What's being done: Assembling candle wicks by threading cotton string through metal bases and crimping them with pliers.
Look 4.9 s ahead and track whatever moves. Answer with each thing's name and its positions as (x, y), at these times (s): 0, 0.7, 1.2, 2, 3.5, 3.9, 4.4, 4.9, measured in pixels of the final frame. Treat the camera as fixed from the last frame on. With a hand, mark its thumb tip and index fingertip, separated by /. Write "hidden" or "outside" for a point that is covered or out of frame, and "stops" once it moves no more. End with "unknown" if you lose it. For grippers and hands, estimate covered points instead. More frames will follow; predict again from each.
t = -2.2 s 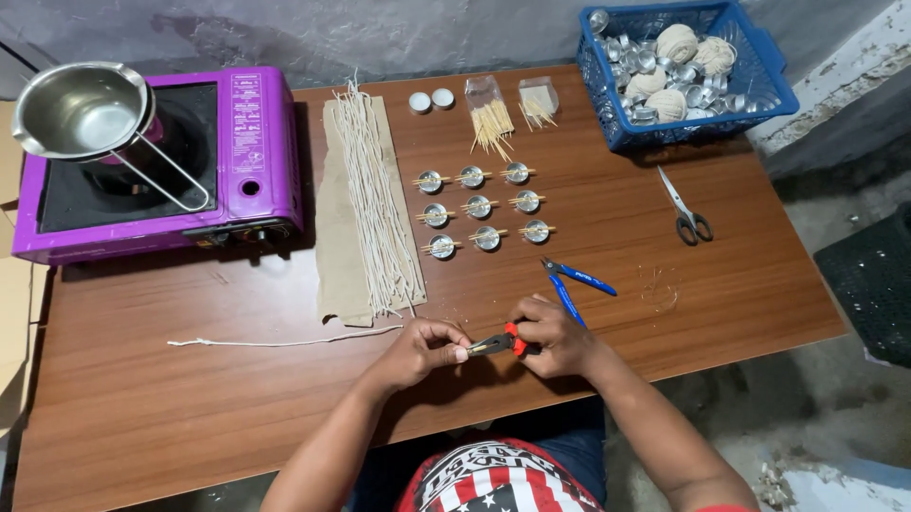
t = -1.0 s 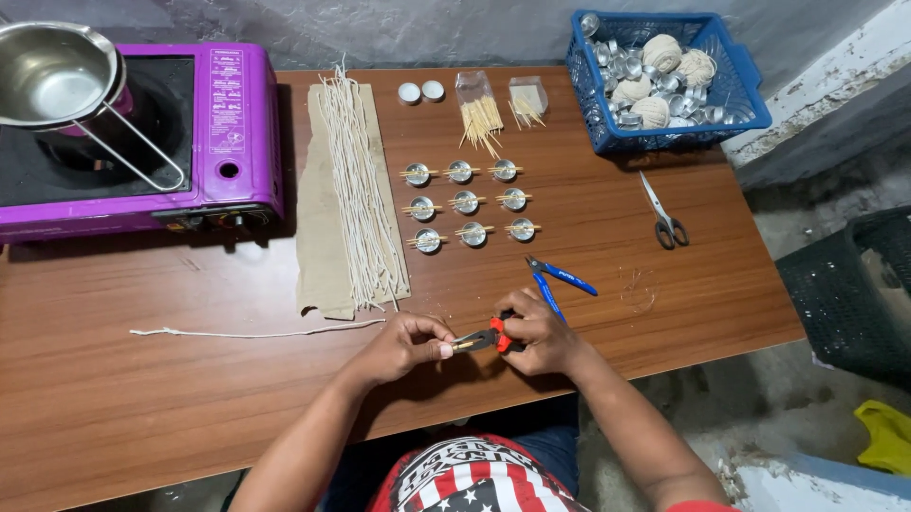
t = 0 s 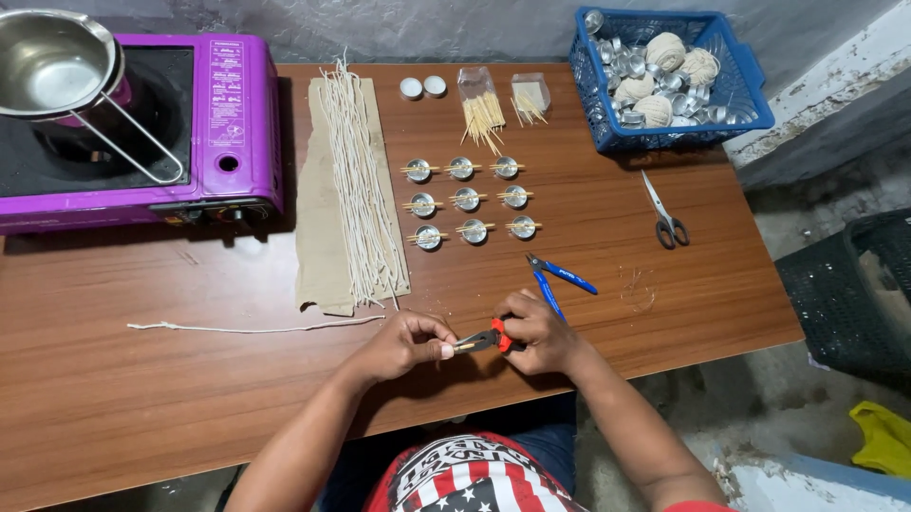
toothpick wick holder: (463, 346) (462, 346) (453, 311) (457, 312) (465, 326) stops
left hand: (453, 357)/(454, 355) (453, 357)/(456, 355) (449, 319)/(449, 316) (449, 318)/(451, 316) (455, 330)/(457, 330) (454, 337)/(457, 334) (452, 331)/(453, 312) (452, 337)/(442, 310)
right hand: (496, 337)/(513, 342) (498, 338)/(514, 343) (491, 344)/(516, 343) (485, 347)/(515, 346) (494, 353)/(520, 352) (495, 363)/(520, 359) stops

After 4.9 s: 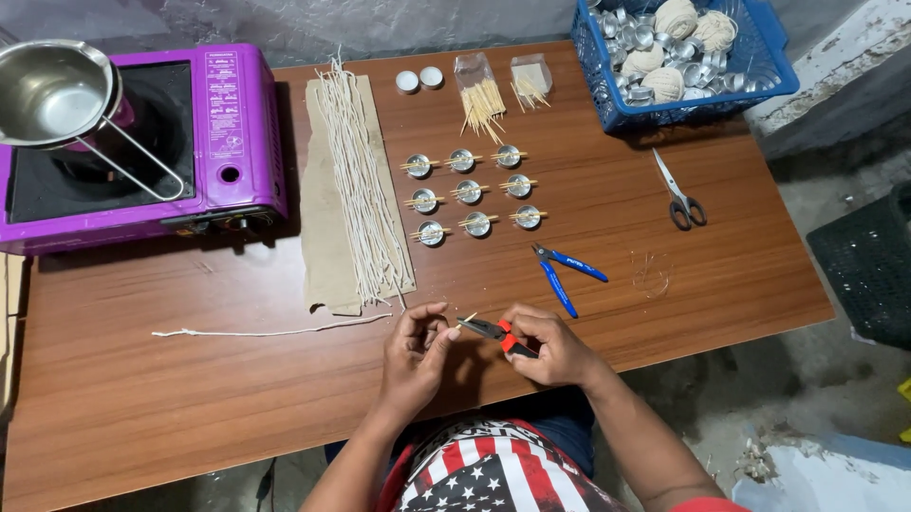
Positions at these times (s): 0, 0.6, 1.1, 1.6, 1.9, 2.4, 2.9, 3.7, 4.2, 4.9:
red and black needle-nose pliers: (508, 337) (509, 345) (509, 348) (507, 348) (506, 346) (506, 345) (515, 352) (511, 354) (512, 357) (617, 233)
toothpick wick holder: (465, 321) (474, 331) (476, 333) (474, 333) (472, 330) (470, 330) (473, 355) (469, 360) (472, 363) (457, 310)
left hand: (456, 331)/(444, 304) (467, 344)/(465, 343) (465, 341)/(463, 342) (463, 339)/(462, 339) (462, 338)/(460, 337) (462, 337)/(460, 336) (467, 363)/(469, 357) (464, 369)/(466, 363) (465, 371)/(467, 364) (454, 321)/(449, 312)
right hand: (506, 353)/(525, 350) (506, 363)/(526, 357) (507, 366)/(529, 361) (504, 368)/(527, 362) (503, 367)/(525, 360) (503, 364)/(526, 359) (517, 369)/(531, 359) (515, 367)/(532, 359) (517, 374)/(535, 362) (604, 254)/(624, 252)

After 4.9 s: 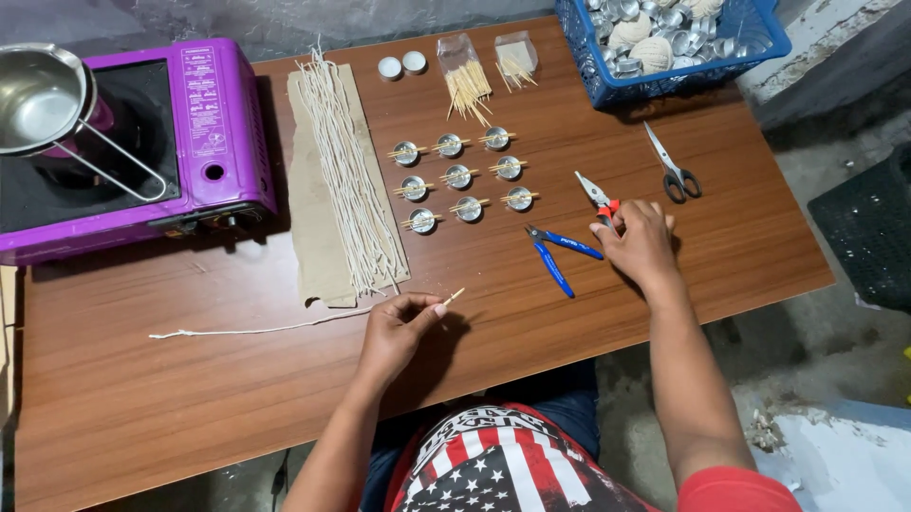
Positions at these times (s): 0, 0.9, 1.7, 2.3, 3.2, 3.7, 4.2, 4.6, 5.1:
red and black needle-nose pliers: (609, 210) (619, 199) (503, 321) (506, 320) (503, 324) (503, 324) (504, 321) (504, 323) (509, 317)
left hand: (448, 309)/(443, 299) (446, 306)/(451, 296) (453, 311)/(459, 302) stops
right hand: (597, 232)/(618, 230) (615, 213)/(629, 220) (505, 342)/(522, 340) (505, 341)/(524, 341) (499, 343)/(519, 343) (497, 345)/(517, 343) (499, 343)/(517, 342) (499, 345)/(519, 343) (507, 340)/(526, 337)

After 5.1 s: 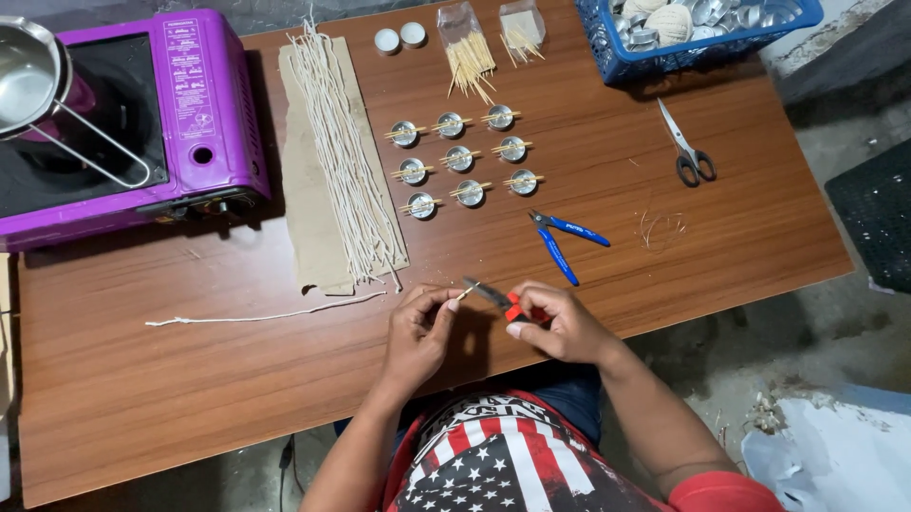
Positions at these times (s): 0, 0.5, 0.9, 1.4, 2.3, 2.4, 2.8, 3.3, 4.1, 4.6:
red and black needle-nose pliers: (512, 307) (636, 177) stops
toothpick wick holder: (465, 292) (451, 284) (439, 278) (452, 284) (455, 276) (456, 277) (456, 281) (456, 286) (461, 292) (466, 301)
short white wick piece: hidden hidden hidden hidden (436, 273) (434, 272) (440, 276) (445, 284) (451, 293) (458, 301)
left hand: (455, 302)/(461, 292) (444, 297)/(442, 284) (425, 288)/(425, 274) (444, 294)/(439, 275) (429, 281)/(426, 280) (427, 279)/(423, 266) (434, 278)/(437, 273) (443, 285)/(444, 282) (442, 296)/(434, 288) (457, 303)/(431, 302)
right hand: (510, 329)/(530, 326) (620, 195)/(642, 195) (604, 192)/(611, 193) (465, 283)/(460, 280) (475, 281)/(470, 280) (471, 288)/(467, 282) (467, 286)/(462, 277) (469, 293)/(465, 287) (473, 299)/(471, 294) (476, 306)/(475, 303)

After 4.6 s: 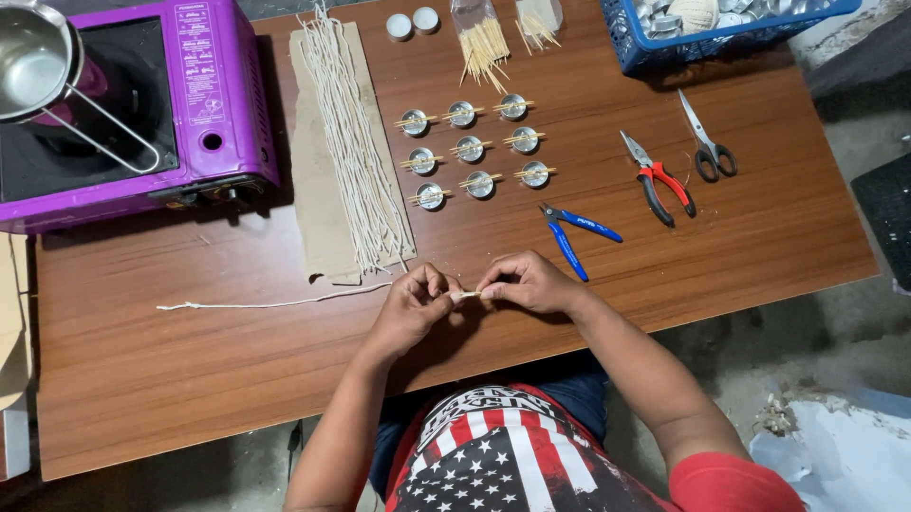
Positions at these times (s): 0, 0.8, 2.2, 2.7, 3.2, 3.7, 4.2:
left hand: (462, 297)/(435, 295) (470, 303)/(444, 298) (452, 289)/(451, 282) (453, 294)/(452, 289) (459, 298)/(456, 292) (455, 294)/(454, 291) (449, 292)/(449, 287)
right hand: (481, 300)/(480, 297) (483, 301)/(481, 300) (474, 284)/(470, 280) stops

